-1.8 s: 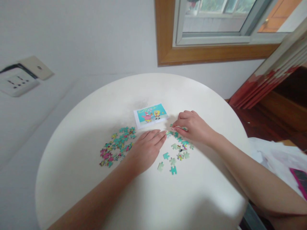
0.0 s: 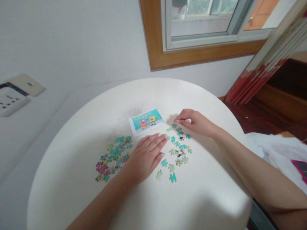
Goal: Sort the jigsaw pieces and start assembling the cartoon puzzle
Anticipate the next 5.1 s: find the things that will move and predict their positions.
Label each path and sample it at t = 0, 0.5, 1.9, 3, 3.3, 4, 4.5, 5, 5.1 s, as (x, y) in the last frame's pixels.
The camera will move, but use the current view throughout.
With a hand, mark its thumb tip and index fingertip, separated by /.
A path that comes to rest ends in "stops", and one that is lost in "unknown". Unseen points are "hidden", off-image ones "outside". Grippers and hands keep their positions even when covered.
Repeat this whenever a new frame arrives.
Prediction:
right hand: (178, 121)/(174, 124) (178, 123)/(174, 126) (179, 123)/(175, 127) (179, 123)/(176, 126) (176, 128)/(171, 126) (174, 131)/(170, 130) (184, 119)/(177, 119) (185, 123)/(180, 125) (185, 123)/(181, 125)

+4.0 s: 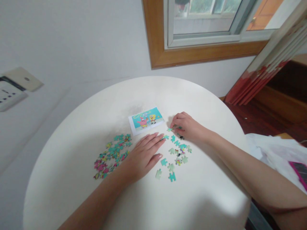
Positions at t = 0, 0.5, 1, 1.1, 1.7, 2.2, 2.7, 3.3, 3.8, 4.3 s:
right hand: (174, 130)/(170, 129) (184, 118)/(178, 119) (185, 123)/(180, 124) (185, 123)/(180, 124) (185, 132)/(181, 133) (184, 132)/(182, 134) (184, 132)/(182, 134) (183, 131)/(181, 133) (184, 130)/(181, 132) (184, 128)/(180, 131)

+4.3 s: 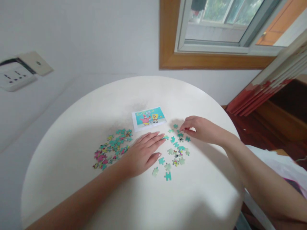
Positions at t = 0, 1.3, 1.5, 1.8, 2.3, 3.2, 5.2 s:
left hand: (160, 154)/(167, 141) (159, 154)/(164, 135) (155, 152)/(161, 134) (150, 149)/(157, 135) (147, 150)/(155, 143) (135, 147)/(147, 147) (222, 199)/(218, 204)
right hand: (185, 131)/(180, 133) (176, 141)/(167, 138) (178, 141)/(166, 139) (178, 138)/(166, 135) (179, 136)/(169, 132) (182, 134)/(171, 130) (184, 127)/(176, 124)

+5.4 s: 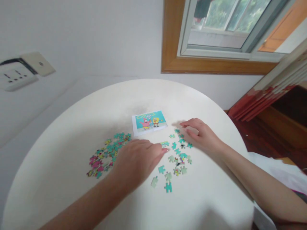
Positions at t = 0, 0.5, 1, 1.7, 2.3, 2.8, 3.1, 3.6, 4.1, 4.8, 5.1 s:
left hand: (173, 152)/(160, 165) (150, 138)/(147, 145) (155, 150)/(164, 144) stops
right hand: (188, 131)/(181, 127) (189, 130)/(182, 129) (194, 134)/(186, 134) (193, 136)/(185, 138) (191, 138)/(184, 139) (191, 137)/(185, 137) (195, 131)/(187, 130) (187, 133)/(182, 130) (182, 132)/(176, 128) (183, 132)/(179, 129) (183, 132)/(181, 131)

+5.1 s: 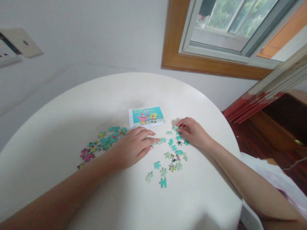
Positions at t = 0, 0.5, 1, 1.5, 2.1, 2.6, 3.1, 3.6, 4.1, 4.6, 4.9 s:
right hand: (179, 130)/(177, 128) (179, 128)/(177, 129) (179, 127)/(175, 128) (181, 127)/(176, 128) (180, 127)/(176, 129) (181, 128)/(176, 129) (182, 128)/(176, 128) (182, 128)/(176, 128) (182, 128)/(176, 129) (179, 136)/(173, 135) (184, 132)/(176, 131)

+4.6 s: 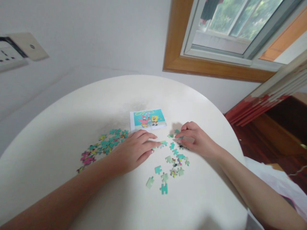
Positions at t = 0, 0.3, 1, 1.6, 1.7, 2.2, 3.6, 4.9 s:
pale green and turquoise jigsaw piece: (171, 135) (171, 135) (171, 135) (171, 137) (171, 138) (171, 142) stops
right hand: (181, 140)/(175, 139) (186, 135)/(178, 135) (178, 142)/(173, 139) (176, 138)/(172, 136) (177, 139)/(173, 137) (176, 142)/(174, 141) (172, 145)/(172, 142) (173, 146)/(169, 140)

